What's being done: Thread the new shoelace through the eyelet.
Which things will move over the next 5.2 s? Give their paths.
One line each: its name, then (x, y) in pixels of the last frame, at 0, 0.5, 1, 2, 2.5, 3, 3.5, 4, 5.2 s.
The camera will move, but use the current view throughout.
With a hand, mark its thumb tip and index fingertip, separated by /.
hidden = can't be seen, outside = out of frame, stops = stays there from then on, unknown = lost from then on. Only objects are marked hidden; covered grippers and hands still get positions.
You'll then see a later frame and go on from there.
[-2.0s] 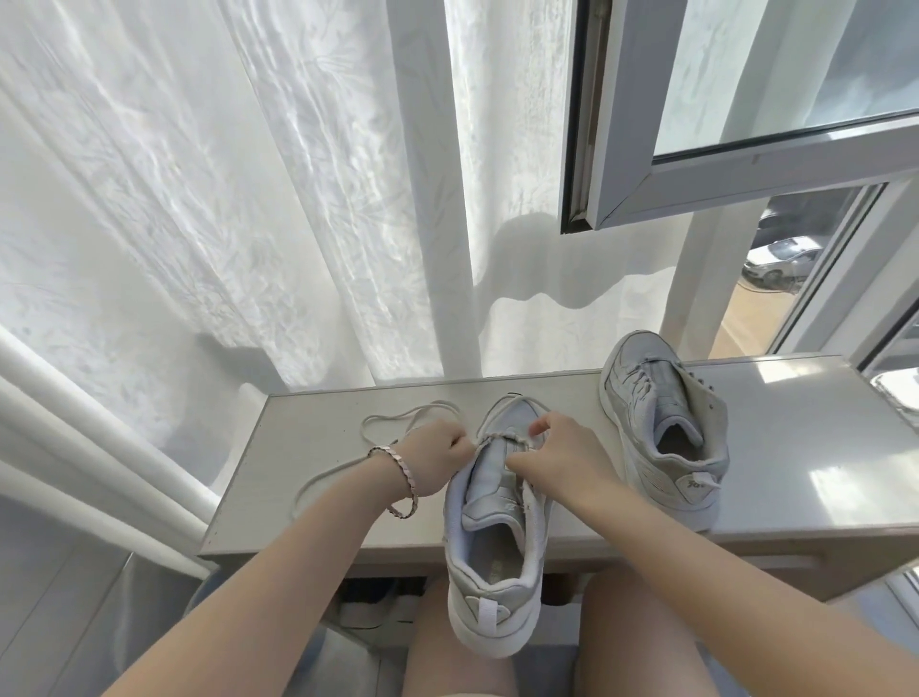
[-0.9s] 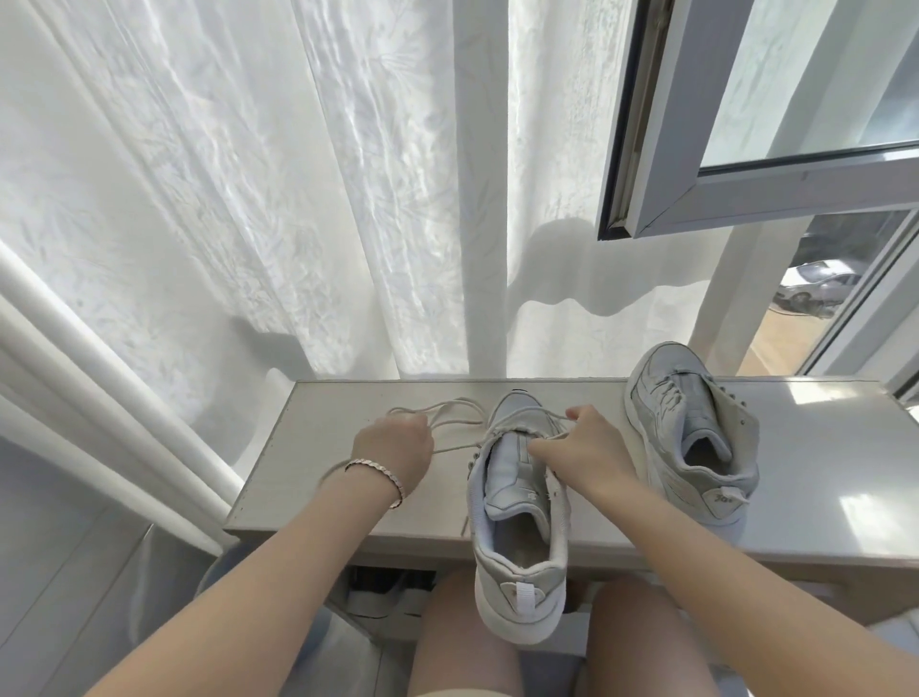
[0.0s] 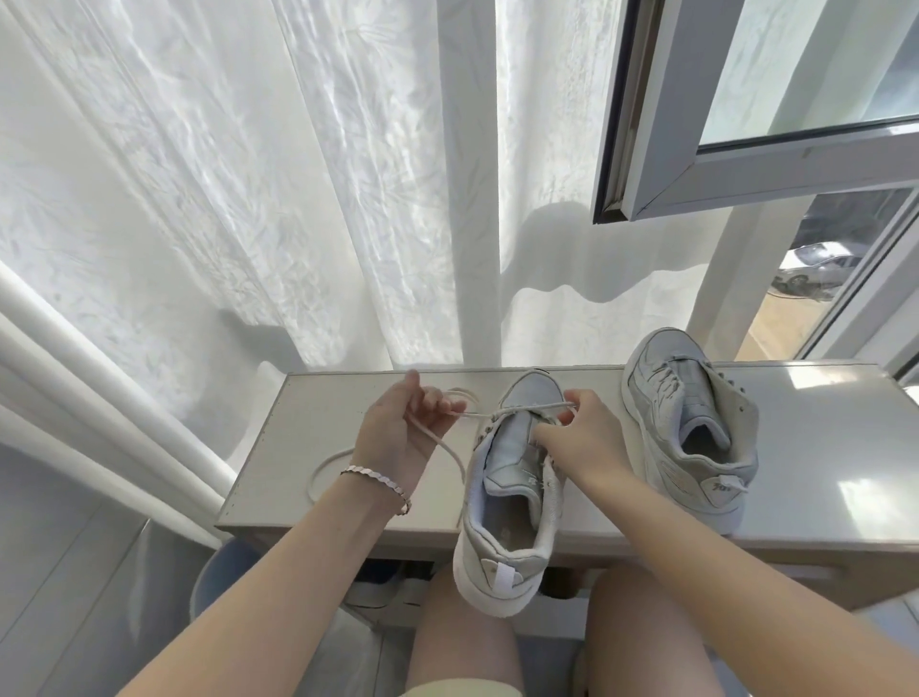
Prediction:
white shoelace: (474, 415) (489, 420) (496, 436) (506, 426) (512, 418) (514, 416) (489, 427) (496, 422) (474, 442)
left hand: (413, 365)/(411, 402) (472, 408)/(468, 400) (490, 427)/(472, 448) (505, 419)/(489, 435) (497, 417)/(481, 439) (493, 407)/(480, 422) (456, 435)/(457, 438) (485, 414)/(484, 421) (454, 418)/(456, 427)
right hand: (536, 426)/(556, 388) (544, 426)/(550, 403) (539, 429)/(545, 398) (523, 440)/(543, 445) (536, 401)/(525, 396) (539, 406)/(533, 413) (518, 429)/(516, 431) (518, 417)/(518, 420) (532, 427)/(535, 420)

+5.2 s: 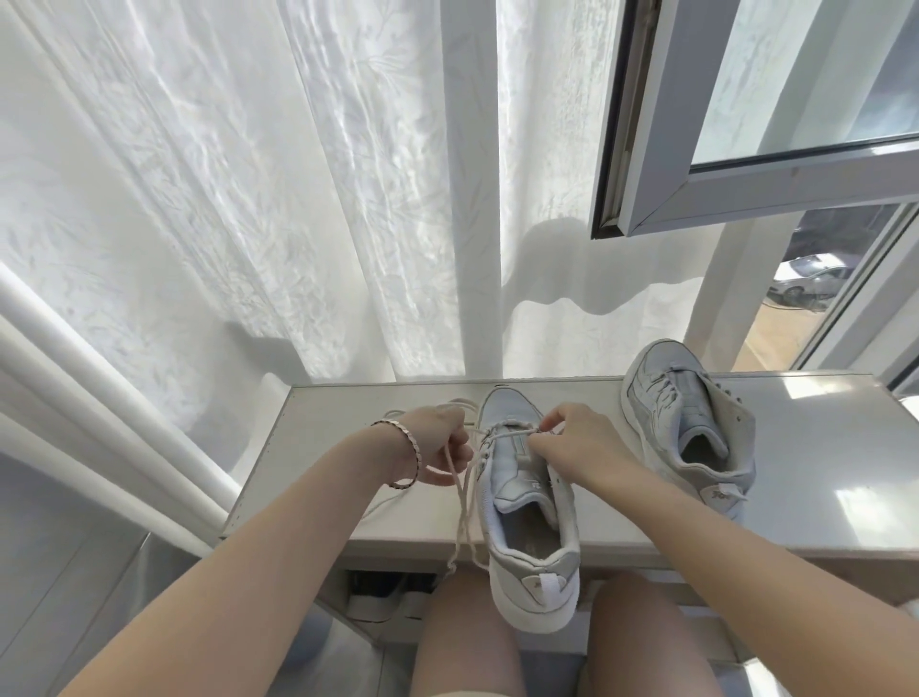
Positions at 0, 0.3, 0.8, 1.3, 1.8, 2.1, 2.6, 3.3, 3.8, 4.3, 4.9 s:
white shoelace: (477, 453) (483, 415) (553, 366) (587, 446) (560, 436) (560, 437) (568, 464) (589, 424) (548, 437) (544, 431) (541, 432)
left hand: (458, 429)/(459, 438) (505, 347)/(515, 358) (476, 341)/(487, 339) (554, 371)/(537, 404) (558, 470)/(525, 475) (547, 475)/(530, 471) (551, 467)/(532, 470) (546, 456)/(530, 464) (553, 467)/(543, 462) (550, 463)/(541, 458) (545, 464)/(540, 460)
right hand: (534, 438)/(537, 431) (527, 388)/(503, 397) (665, 370)/(677, 405) (635, 365)/(616, 377) (585, 397)/(574, 398) (580, 415)/(571, 422) (593, 469)/(600, 472) (615, 357)/(619, 359) (550, 439)/(550, 434) (540, 439)/(547, 438) (533, 444)/(541, 440)

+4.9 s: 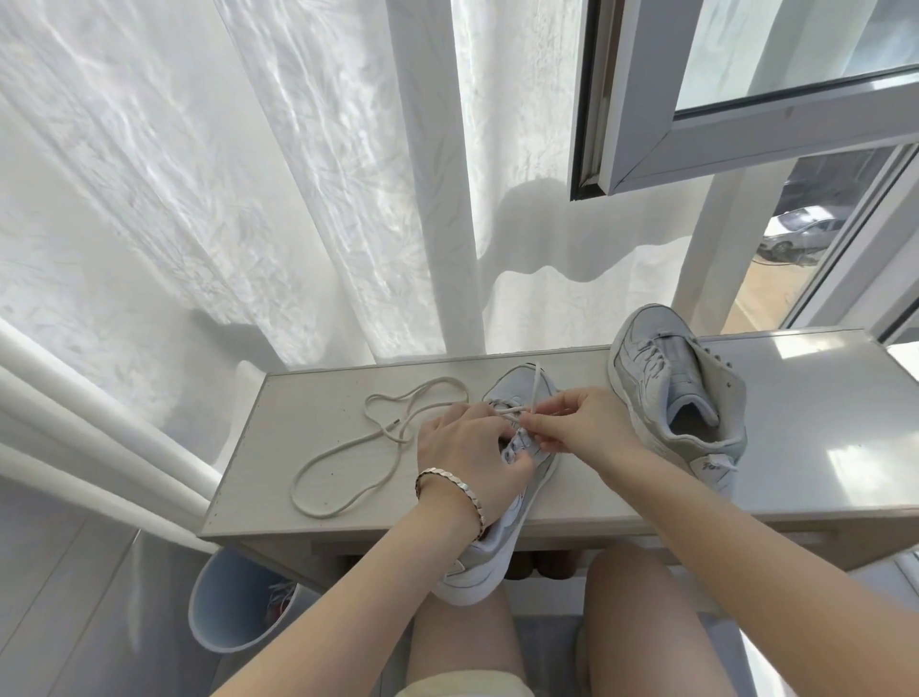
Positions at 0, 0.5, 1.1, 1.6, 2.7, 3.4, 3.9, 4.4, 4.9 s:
white sneaker: (498, 486) (497, 485) (496, 489) (493, 464) stops
white shoelace: (524, 410) (523, 412) (516, 412) (528, 409) (552, 418) (511, 387) (508, 389) (505, 383) (515, 387)
left hand: (527, 443)/(524, 438) (527, 436)/(524, 437) (531, 449)/(525, 437) (507, 405)/(507, 423) (531, 427)/(508, 396) (492, 386)/(495, 384) (495, 358)/(496, 365) (484, 356)/(487, 360) (498, 363)/(498, 367)
right hand: (516, 422)/(525, 418) (525, 427)/(523, 417) (517, 425)/(511, 430) (579, 390)/(568, 406) (580, 366)/(629, 393) (506, 384)/(526, 393) (558, 481)/(583, 456) (498, 391)/(518, 400) (527, 391)/(518, 385)

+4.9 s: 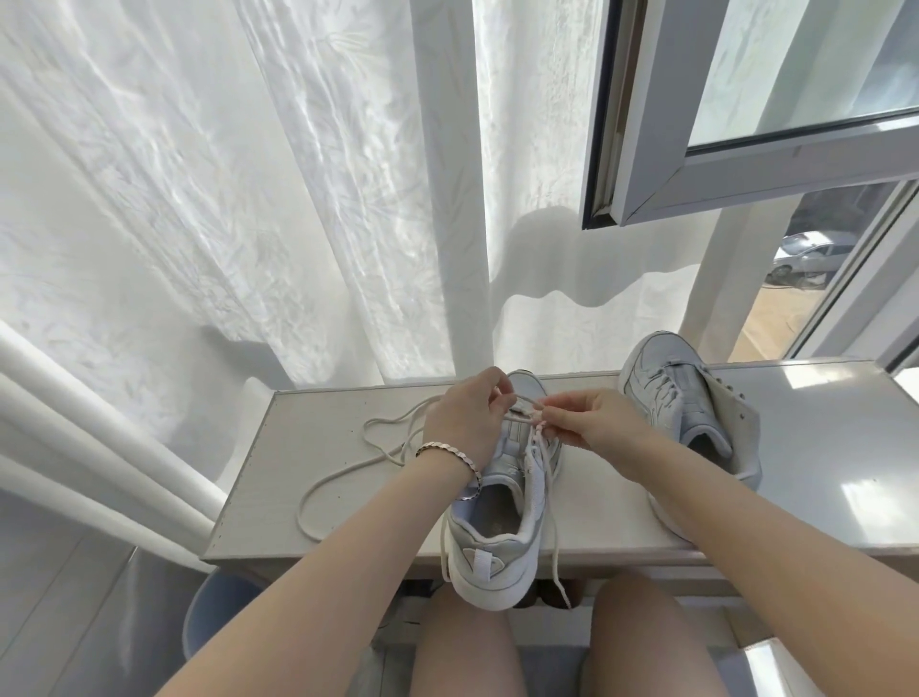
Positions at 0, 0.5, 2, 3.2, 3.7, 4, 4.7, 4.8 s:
white shoelace: (527, 412) (531, 431) (545, 432) (589, 422) (534, 428) (544, 454) (511, 428) (510, 427)
left hand: (510, 388)/(510, 392) (511, 390)/(510, 393) (507, 399)/(510, 403) (571, 398)/(580, 412) (521, 410)/(541, 417) (504, 499)/(514, 427) (490, 457)/(484, 447) (489, 457)/(483, 447)
right hand: (538, 418)/(529, 411) (511, 434)/(531, 456) (552, 440)/(553, 444) (580, 328)/(562, 342) (532, 422)/(504, 371) (537, 396)/(557, 429) (528, 429)/(527, 449) (528, 431)/(527, 452)

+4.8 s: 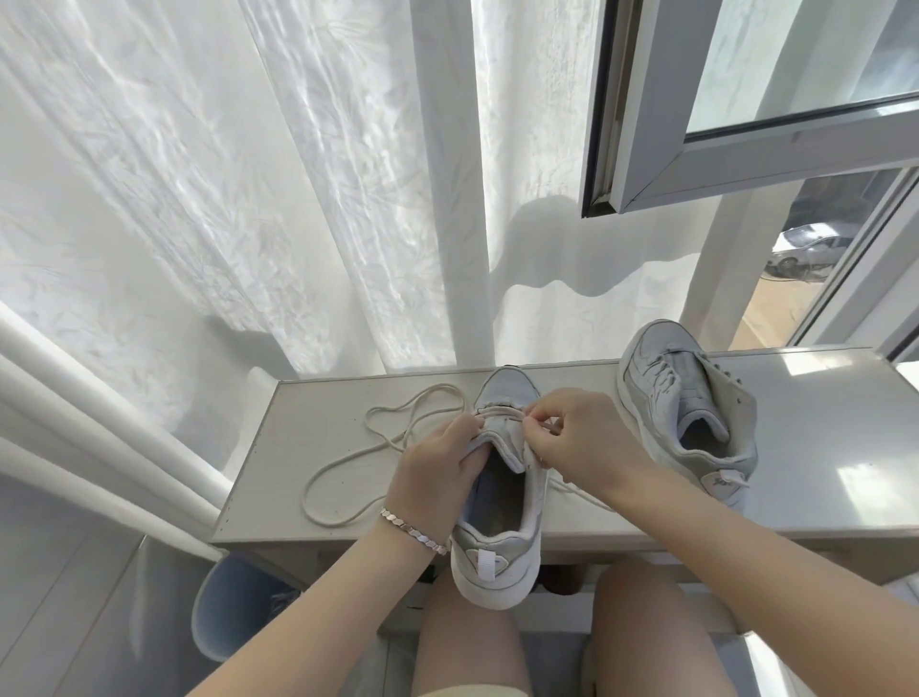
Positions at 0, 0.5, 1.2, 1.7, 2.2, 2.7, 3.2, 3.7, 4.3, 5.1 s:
white sneaker: (501, 489) (496, 492) (498, 492) (499, 497) (501, 496) (495, 491) (499, 490) (500, 492) (525, 501) (518, 501)
white shoelace: (510, 412) (507, 418) (502, 417) (538, 438) (514, 425) (480, 429) (467, 433) (498, 414) (475, 427) (479, 447)
left hand: (489, 442)/(483, 432) (489, 443)/(479, 436) (490, 446)/(483, 444) (494, 455)/(497, 448) (493, 457)/(499, 444) (433, 354)/(455, 370) (413, 400)/(414, 382) (481, 394)/(471, 395) (437, 411)/(428, 443) (471, 460)/(474, 469)
right hand: (528, 416)/(527, 437) (520, 427)/(524, 445) (510, 425)/(494, 413) (480, 446)/(506, 435) (469, 344)/(477, 363) (503, 407)/(516, 406) (521, 431)/(536, 428) (525, 429)/(542, 427) (535, 430)/(541, 424) (525, 433)/(532, 428)

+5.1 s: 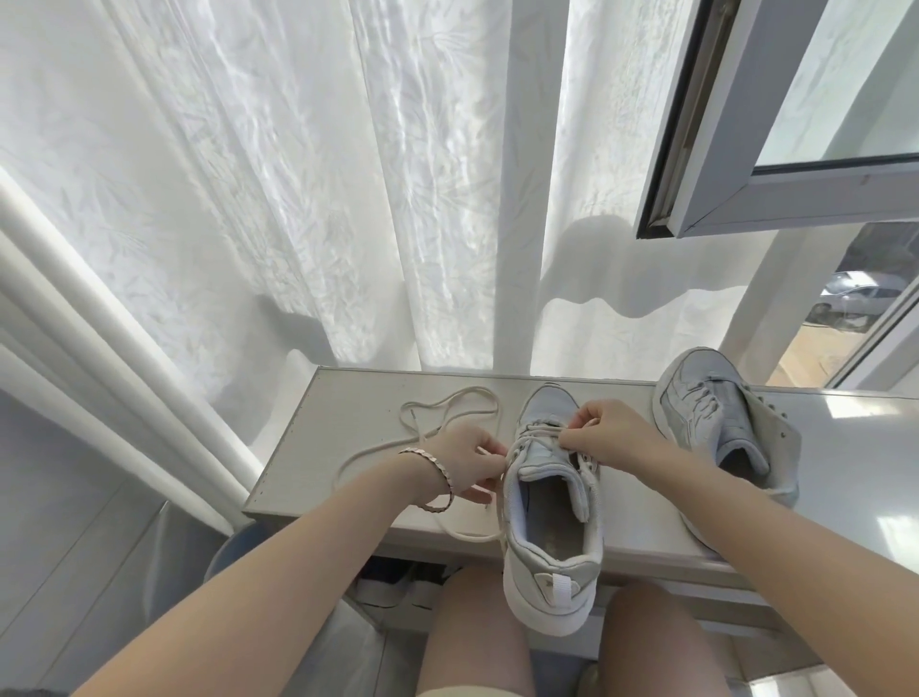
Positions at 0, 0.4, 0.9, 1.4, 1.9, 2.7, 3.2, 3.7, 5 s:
white sneaker: (550, 507) (552, 508) (560, 507) (560, 507) (561, 506) (564, 503) (566, 506) (569, 509) (553, 511)
white shoelace: (514, 450) (505, 400) (541, 378) (556, 424) (545, 435) (531, 438) (538, 442) (545, 442) (551, 442)
left hand: (505, 462)/(508, 470) (473, 340)/(471, 356) (512, 309)/(533, 311) (559, 357)/(562, 335) (542, 411)/(548, 412) (524, 426)/(536, 430) (546, 435)/(548, 436) (530, 431)/(543, 428) (517, 450)/(535, 453)
right hand: (561, 441)/(568, 438) (560, 442)/(567, 439) (572, 364)/(582, 410) (572, 392)/(565, 413) (540, 490)/(553, 444) (570, 463)/(555, 452) (570, 467)/(553, 444) (577, 478)/(581, 469) (553, 458)/(547, 441)

